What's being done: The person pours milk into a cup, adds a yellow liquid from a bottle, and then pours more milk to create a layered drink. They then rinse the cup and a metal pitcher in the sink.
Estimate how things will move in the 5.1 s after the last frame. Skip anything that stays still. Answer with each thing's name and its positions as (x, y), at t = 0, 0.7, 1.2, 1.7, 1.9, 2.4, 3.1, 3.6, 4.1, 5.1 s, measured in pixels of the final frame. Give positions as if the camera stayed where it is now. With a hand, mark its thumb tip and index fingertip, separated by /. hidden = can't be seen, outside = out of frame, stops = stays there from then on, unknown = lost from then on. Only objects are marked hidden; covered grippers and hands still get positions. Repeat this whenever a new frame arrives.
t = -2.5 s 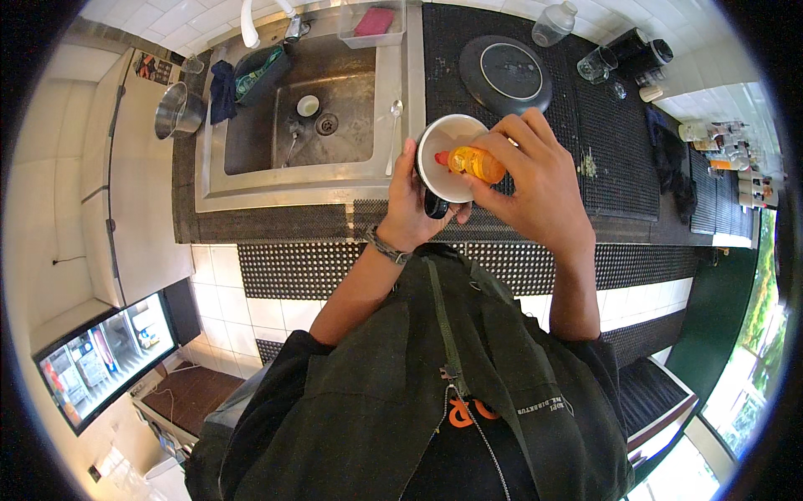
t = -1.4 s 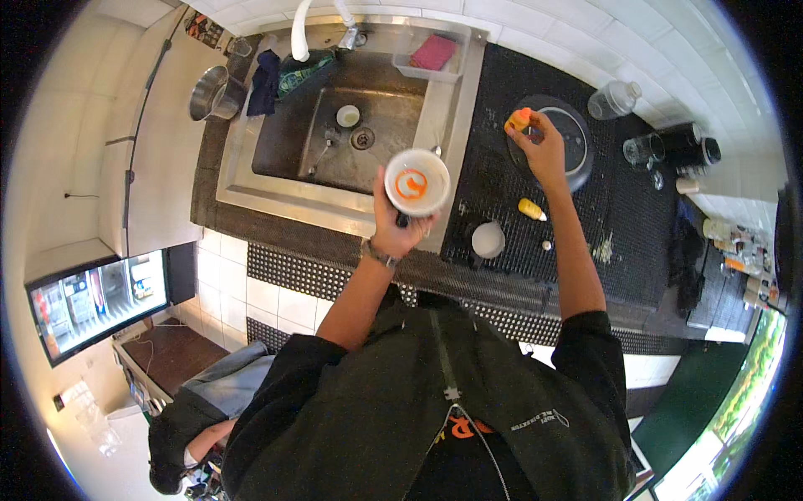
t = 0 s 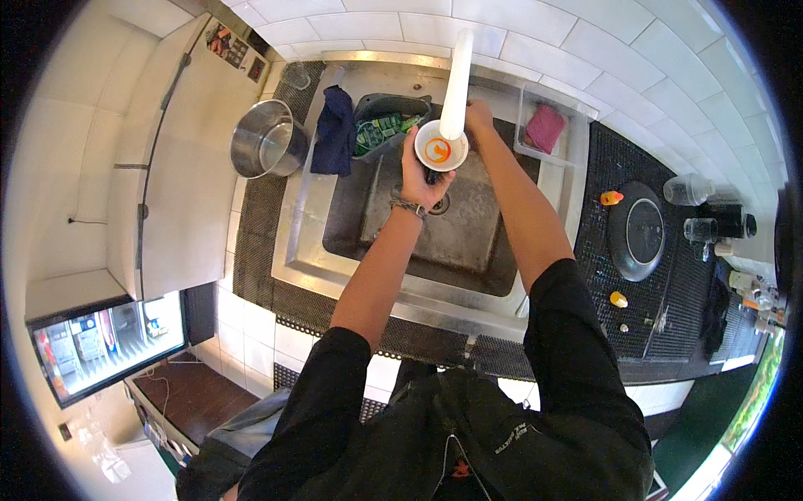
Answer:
black cup with white interior: (440, 147) (449, 147) (454, 149) (445, 210) (448, 256) (474, 298) (517, 350) (515, 454) (466, 478) (457, 339)
left hand: (416, 126)/(445, 129) (421, 124)/(450, 129) (425, 127)/(456, 132) (423, 182)/(450, 190) (428, 223)/(461, 230) (395, 260)/(423, 264) (468, 345)/(521, 333) (473, 472)/(519, 438) (438, 499)/(459, 474) (422, 339)/(477, 314)
right hand: (453, 94)/(462, 112) (449, 98)/(466, 108) (460, 97)/(458, 107) (448, 238)/(458, 183) (444, 288)/(459, 228) (469, 321)/(488, 268) (596, 381)/(612, 372) (572, 343)/(578, 334) (565, 333)/(564, 333) (567, 337)/(574, 339)

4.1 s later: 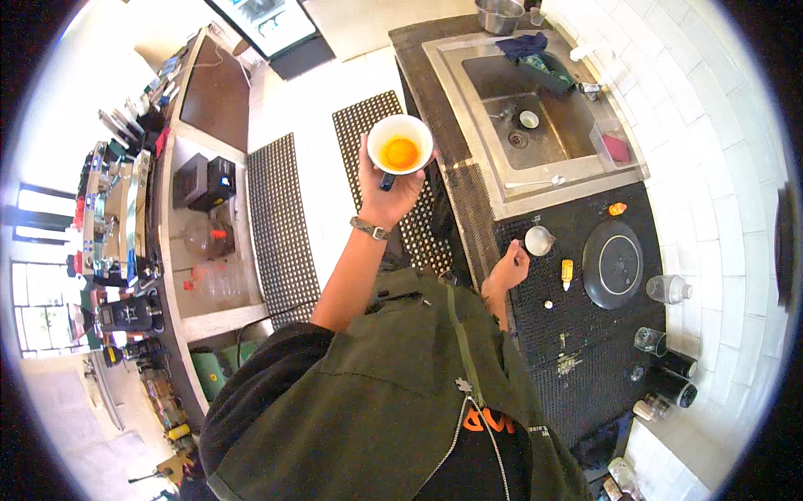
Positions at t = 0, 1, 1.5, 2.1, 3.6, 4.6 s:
black cup with white interior: (400, 147) (502, 87) (498, 90) (431, 108) (442, 71) (428, 56)
black metal milk pitcher: (537, 240) (537, 240) (537, 238) (298, 144) (368, 79) (388, 49)
left hand: (362, 138)/(409, 128) (496, 62)/(521, 89) (498, 72)/(518, 104) (445, 68)/(457, 115) (463, 38)/(468, 84) (466, 33)/(463, 76)
right hand: (518, 241)/(513, 250) (515, 247)/(516, 257) (520, 245)/(517, 251) (248, 187)/(287, 218) (319, 99)/(340, 131) (331, 61)/(357, 95)

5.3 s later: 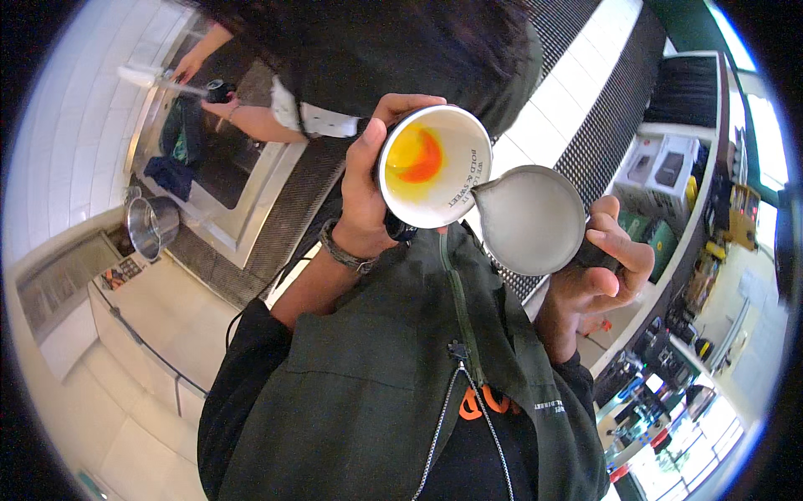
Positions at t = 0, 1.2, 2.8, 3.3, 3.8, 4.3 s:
black cup with white interior: (433, 168) (571, 289) stops
black metal milk pitcher: (531, 220) (613, 335) (617, 337) (614, 338) (622, 334) (608, 344)
left hand: (364, 117)/(439, 104) (568, 249)/(586, 247) (551, 234)/(579, 232) (551, 240)/(584, 243) (552, 244)/(586, 251) (553, 247)/(584, 247)
right hand: (601, 305)/(602, 234) (635, 397)/(646, 352) (643, 400)/(657, 351) (642, 393)/(655, 349) (649, 399)/(660, 346) (636, 398)/(646, 355)

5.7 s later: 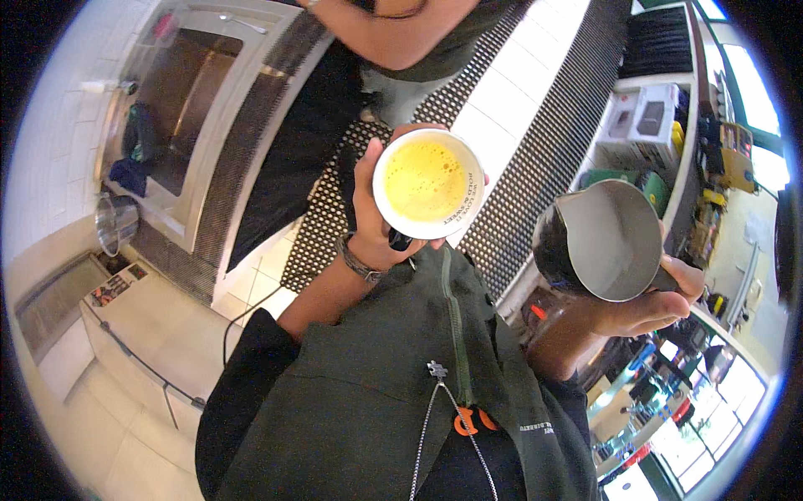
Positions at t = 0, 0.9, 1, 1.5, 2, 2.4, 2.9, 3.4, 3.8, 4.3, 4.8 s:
black cup with white interior: (428, 184) (216, 138) (169, 147) (90, 207) (88, 223) (93, 225) (98, 228) (105, 229) (114, 226) stops
black metal milk pitcher: (602, 240) (349, 152) (294, 143) (127, 185) (124, 213) (125, 217) (130, 219) (134, 217) (142, 217) (139, 216) (138, 226)
left hand: (356, 137)/(441, 127) (135, 161)/(215, 80) (102, 185)/(176, 84) (58, 246)/(100, 152) (59, 253)/(102, 169) (64, 258)/(109, 167) (70, 258)/(114, 169) (84, 252)/(116, 171) (94, 246)/(124, 169) (95, 247)/(127, 169) (98, 250)/(131, 171)
right hand: (687, 314)/(663, 248) (400, 184)/(455, 129) (314, 176)/(402, 112) (78, 224)/(156, 134) (91, 251)/(134, 175) (94, 263)/(129, 182) (102, 272)/(124, 184) (105, 270)/(120, 181) (120, 275)/(119, 184) (115, 276)/(114, 183) (124, 294)/(110, 205)

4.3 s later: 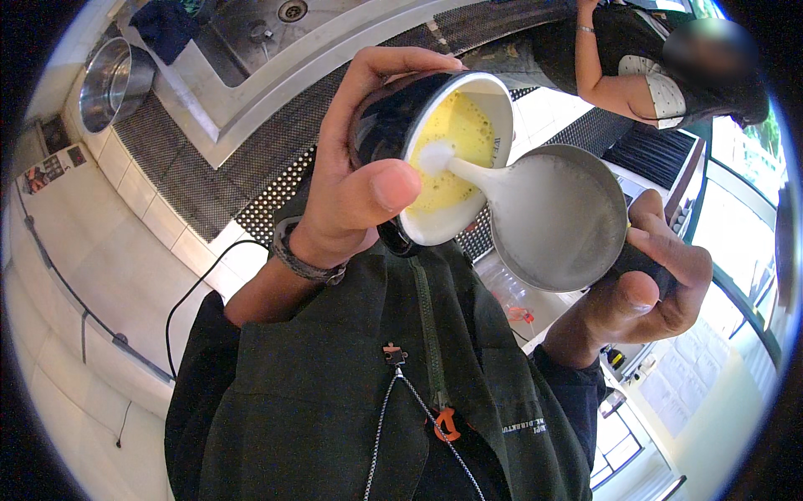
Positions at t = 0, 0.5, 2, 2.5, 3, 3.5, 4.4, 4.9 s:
black cup with white interior: (438, 155) (436, 165) (445, 134) (450, 121) (447, 115) (431, 116) (392, 96) (395, 82)
black metal milk pitcher: (557, 218) (545, 226) (566, 214) (572, 198) (574, 197) (564, 196) (533, 134) (632, 142)
left hand: (398, 177)/(438, 60) (397, 187)/(441, 71) (380, 146)/(431, 41) (402, 126)/(439, 39) (396, 122)/(436, 32) (375, 118)/(423, 36) (345, 98)/(401, 29) (282, 38)/(394, 25)
right hand: (589, 305)/(640, 228) (572, 323)/(625, 237) (629, 323)/(638, 231) (640, 314)/(650, 222) (615, 312)/(650, 209) (598, 308)/(640, 208) (683, 280)/(647, 146) (752, 263)/(713, 171)

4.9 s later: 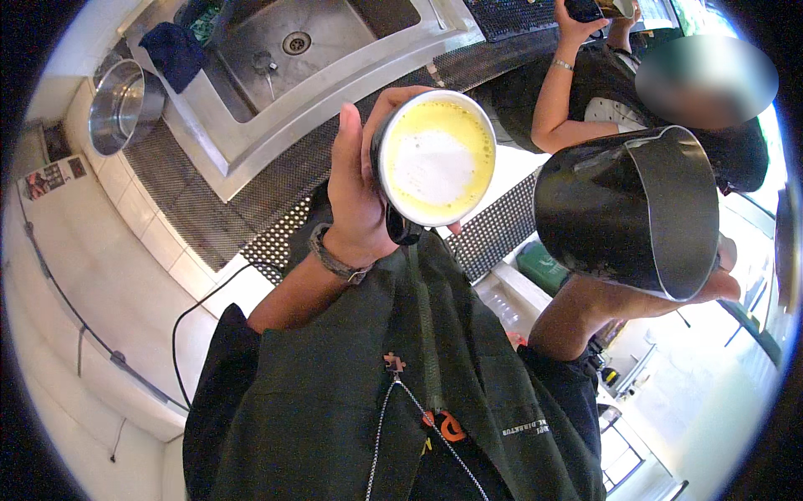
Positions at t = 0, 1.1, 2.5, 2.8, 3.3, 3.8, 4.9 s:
black cup with white interior: (434, 159) (447, 126) (489, 172) stops
black metal milk pitcher: (627, 213) (613, 262) (605, 191) (608, 186) (617, 184) (618, 183) (618, 190)
left hand: (329, 102)/(433, 99) (384, 76)/(460, 84) (438, 89)/(505, 119) (441, 93)/(504, 120) (441, 92)/(506, 122) (437, 94)/(502, 123) (439, 99)/(502, 127)
right hand: (721, 307)/(694, 235) (668, 280)/(643, 284) (662, 225)/(646, 198) (655, 223)/(649, 196) (657, 221)/(661, 190) (657, 218)/(658, 188) (677, 234)/(669, 197)

